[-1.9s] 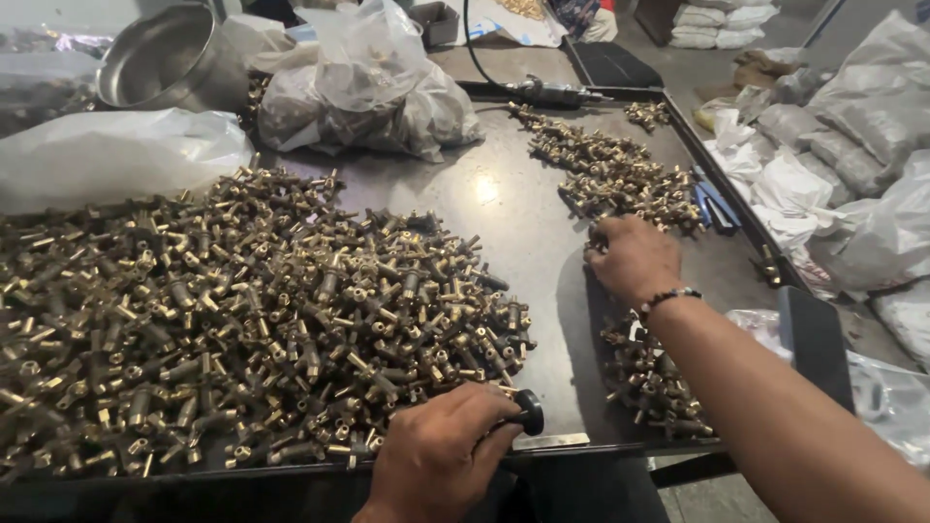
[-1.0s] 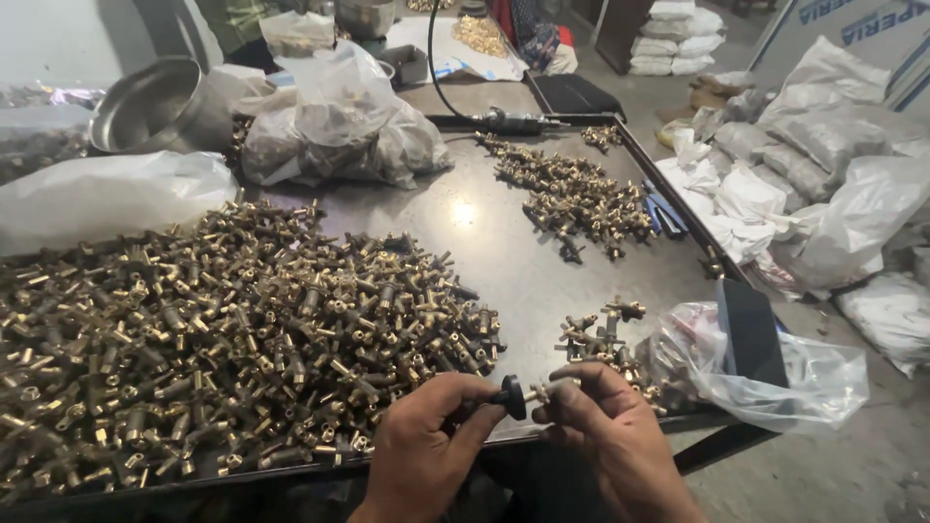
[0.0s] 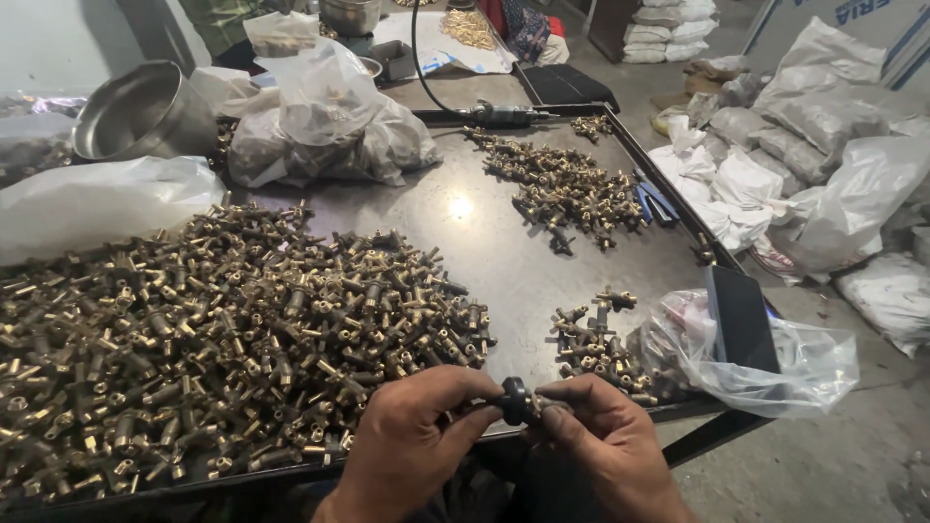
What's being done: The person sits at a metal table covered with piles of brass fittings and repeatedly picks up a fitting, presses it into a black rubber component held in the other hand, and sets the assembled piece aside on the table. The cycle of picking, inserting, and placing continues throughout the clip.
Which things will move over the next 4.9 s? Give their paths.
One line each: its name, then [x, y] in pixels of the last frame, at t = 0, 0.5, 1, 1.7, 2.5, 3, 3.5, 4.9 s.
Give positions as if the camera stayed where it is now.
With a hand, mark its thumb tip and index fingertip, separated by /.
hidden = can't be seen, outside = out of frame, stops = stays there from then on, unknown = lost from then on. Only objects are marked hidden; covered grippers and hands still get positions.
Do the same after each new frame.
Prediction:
black round knob: [513, 401] [512, 418] [519, 435] [527, 460] [545, 469] [487, 424] [483, 391] [530, 408]
brass valve fitting: [543, 408] [538, 422] [545, 436] [551, 463] [563, 472] [460, 308] hidden hidden
left hand: [494, 414]/[491, 395] [491, 423]/[495, 406] [489, 451]/[505, 430] [507, 477]/[505, 451] [507, 484]/[526, 466] [458, 449]/[466, 421] [469, 405]/[467, 387] [510, 423]/[510, 401]
right hand: [555, 414]/[543, 398] [552, 442]/[547, 420] [550, 426]/[534, 428] [560, 466]/[550, 454] [565, 474]/[557, 466] [510, 338]/[492, 296] [588, 291]/[582, 268] [572, 416]/[551, 408]

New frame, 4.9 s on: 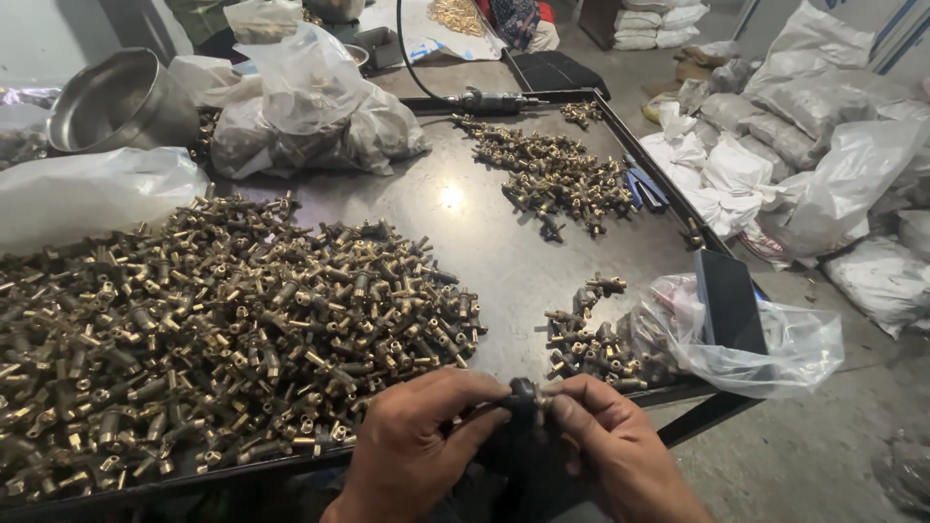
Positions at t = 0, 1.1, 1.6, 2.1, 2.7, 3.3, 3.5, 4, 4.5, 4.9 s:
black round knob: [520, 400] [475, 385] [467, 390] [450, 375] [498, 389] [499, 401] [491, 409] [505, 411] [465, 416] [425, 334]
brass valve fitting: [545, 407] [556, 352] hidden hidden hidden hidden hidden hidden hidden hidden
brass valve fitting: [607, 286] [607, 286] [589, 283] [573, 280] [538, 392] [523, 402] [520, 403] [541, 414] hidden hidden
left hand: [501, 415]/[500, 393] [457, 404]/[455, 382] [451, 403]/[446, 382] [433, 382]/[432, 369] [480, 403]/[476, 382] [477, 406]/[478, 385] [471, 407]/[475, 399] [473, 446]/[484, 418] [446, 435]/[442, 411] [408, 349]/[405, 331]
right hand: [563, 405]/[543, 398] [572, 336]/[554, 363] [623, 281]/[610, 252] [591, 279]/[589, 270] [558, 368]/[538, 391] [536, 392]/[519, 403] [527, 407]/[513, 396] [555, 398]/[536, 425] [551, 277]/[532, 253] [595, 311]/[580, 295]

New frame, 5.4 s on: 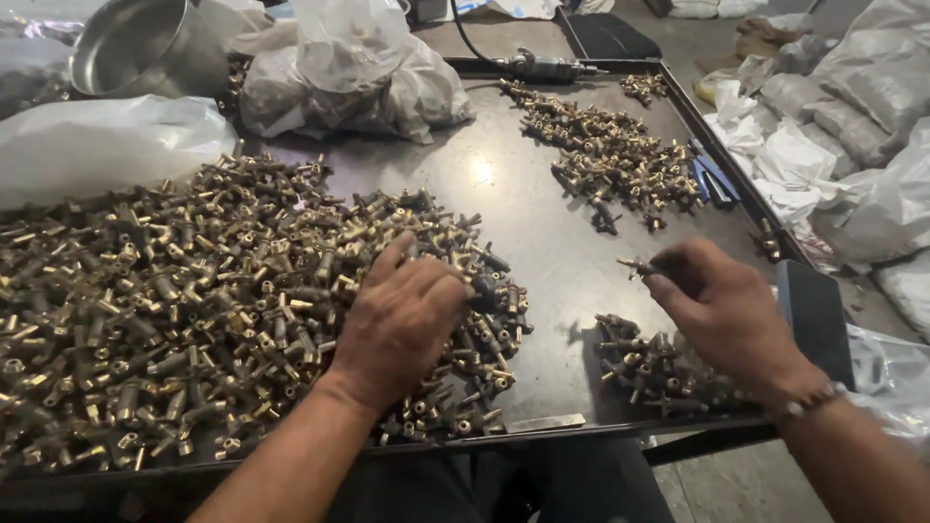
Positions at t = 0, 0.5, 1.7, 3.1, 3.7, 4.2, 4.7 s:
black round knob: [481, 295] [566, 347] [587, 447] [520, 405] [562, 396] [559, 438] [575, 451]
brass valve fitting: [645, 270] [607, 360] [606, 446] hidden hidden hidden hidden
brass valve fitting: hidden hidden [632, 346] [612, 322] [588, 399] [586, 440] [589, 450]
left hand: [456, 291]/[454, 301] [553, 356]/[551, 347] [558, 460]/[562, 434] [504, 421]/[499, 398] [546, 412]/[546, 391] [536, 432]/[543, 420] [536, 466]/[552, 449]
right hand: [651, 283]/[662, 267] [628, 379]/[619, 361] [619, 452]/[604, 438] [616, 336]/[612, 315] [613, 417]/[603, 398] [617, 460]/[609, 439] [605, 457]/[590, 445]

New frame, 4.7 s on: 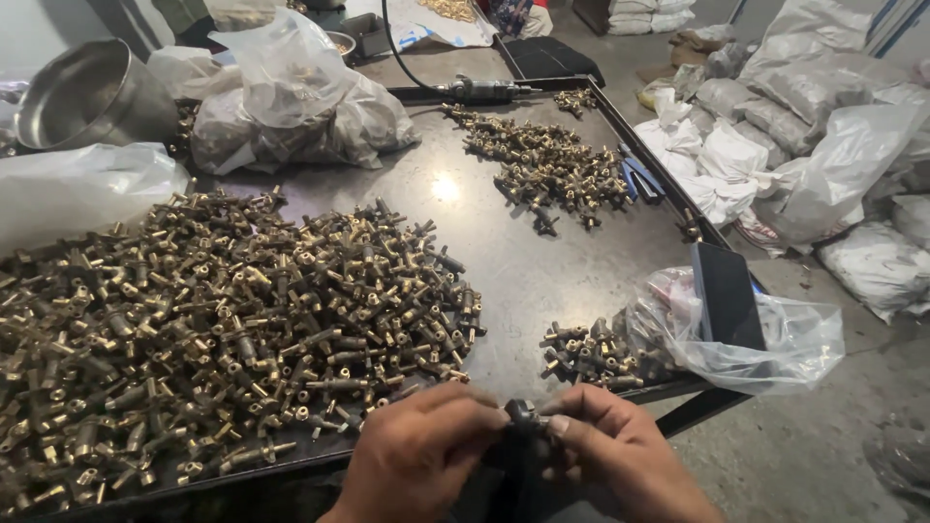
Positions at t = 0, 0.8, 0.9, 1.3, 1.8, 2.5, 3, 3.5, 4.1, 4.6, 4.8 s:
black round knob: [519, 420] [430, 380] [436, 382] [457, 385] [475, 384] [515, 382] [516, 399] [454, 381] [461, 392] [486, 389] [499, 374]
brass valve fitting: [545, 424] [426, 242] hidden hidden hidden hidden hidden hidden hidden hidden hidden
brass valve fitting: hidden hidden hidden [561, 330] [556, 326] [543, 389] [538, 400] [544, 348] hidden hidden hidden
brass valve fitting: hidden hidden hidden hidden hidden hidden hidden hidden [561, 349] [554, 345] [541, 374]
left hand: [485, 438]/[497, 420] [411, 400]/[404, 379] [422, 404]/[415, 383] [446, 402]/[438, 383] [463, 401]/[457, 381] [498, 395]/[495, 372] [500, 410]/[502, 388] [435, 404]/[431, 377] [446, 408]/[440, 388] [472, 407]/[468, 387] [486, 388]/[483, 371]
right hand: [558, 428]/[546, 420] [454, 244]/[441, 199] [459, 247]/[458, 195] [560, 336]/[564, 320] [574, 326]/[566, 314] [549, 386]/[529, 385] [549, 395]/[544, 411] [562, 341]/[536, 355] [573, 360]/[557, 337] [563, 350]/[553, 337] [558, 367]/[539, 375]

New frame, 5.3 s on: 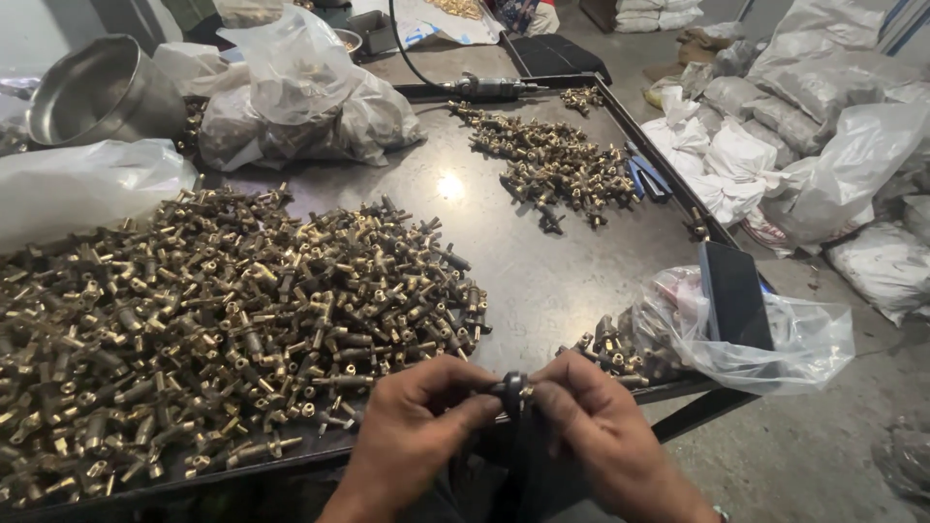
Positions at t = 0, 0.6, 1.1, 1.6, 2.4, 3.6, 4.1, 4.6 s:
black round knob: [511, 395] [521, 403] [463, 387] [471, 392] [515, 385] [517, 401] [510, 428] [530, 419]
brass valve fitting: [533, 395] [551, 406] hidden hidden hidden hidden hidden hidden
brass valve fitting: hidden hidden [574, 357] [574, 348] [544, 387] [548, 413] [533, 427] [558, 421]
left hand: [495, 406]/[498, 389] [486, 428]/[499, 407] [443, 407]/[443, 383] [456, 407]/[451, 387] [500, 400]/[494, 381] [488, 419]/[499, 397] [487, 431]/[497, 419] [493, 441]/[513, 419]
right hand: [544, 388]/[533, 406] [554, 391]/[544, 428] [520, 285]/[512, 204] [585, 354]/[577, 337] [559, 385]/[540, 404] [560, 402]/[546, 431] [537, 445]/[533, 421] [564, 407]/[546, 434]

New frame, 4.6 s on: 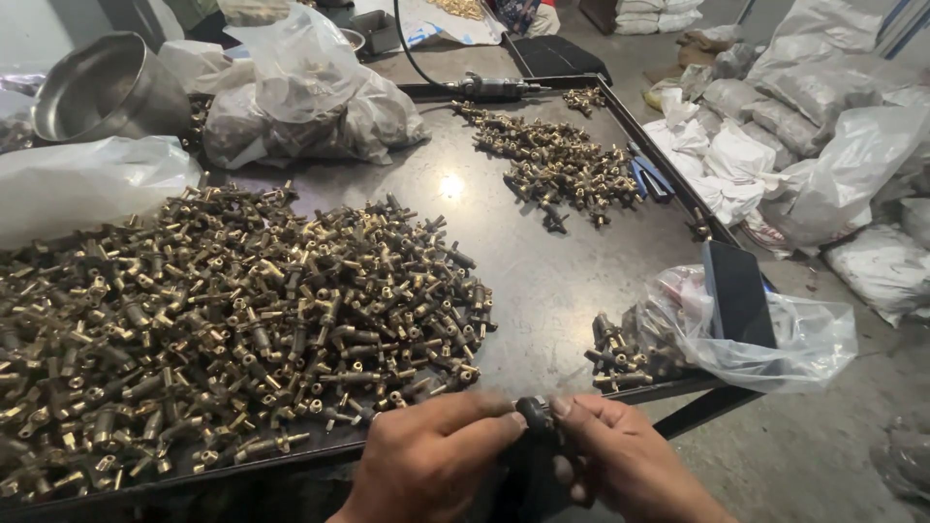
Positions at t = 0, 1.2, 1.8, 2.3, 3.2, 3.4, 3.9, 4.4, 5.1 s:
black round knob: [533, 418] [449, 377] [453, 384] [507, 374] [520, 400] [520, 403] [502, 435] [516, 415] [464, 403]
brass valve fitting: hidden hidden [579, 325] [550, 370] [548, 401] [544, 410] [525, 433] [544, 417] hidden
left hand: [496, 441]/[517, 419] [437, 397]/[428, 376] [440, 402]/[433, 381] [493, 392]/[491, 372] [497, 411]/[499, 391] [483, 434]/[499, 401] [479, 437]/[491, 427] [488, 438]/[499, 412] [443, 426]/[445, 399]
right hand: [565, 407]/[548, 434] [608, 338]/[610, 317] [595, 328]/[582, 309] [562, 376]/[551, 367] [554, 414]/[545, 395] [560, 408]/[542, 411] [547, 449]/[539, 421] [552, 424]/[537, 416] [576, 245]/[574, 184]

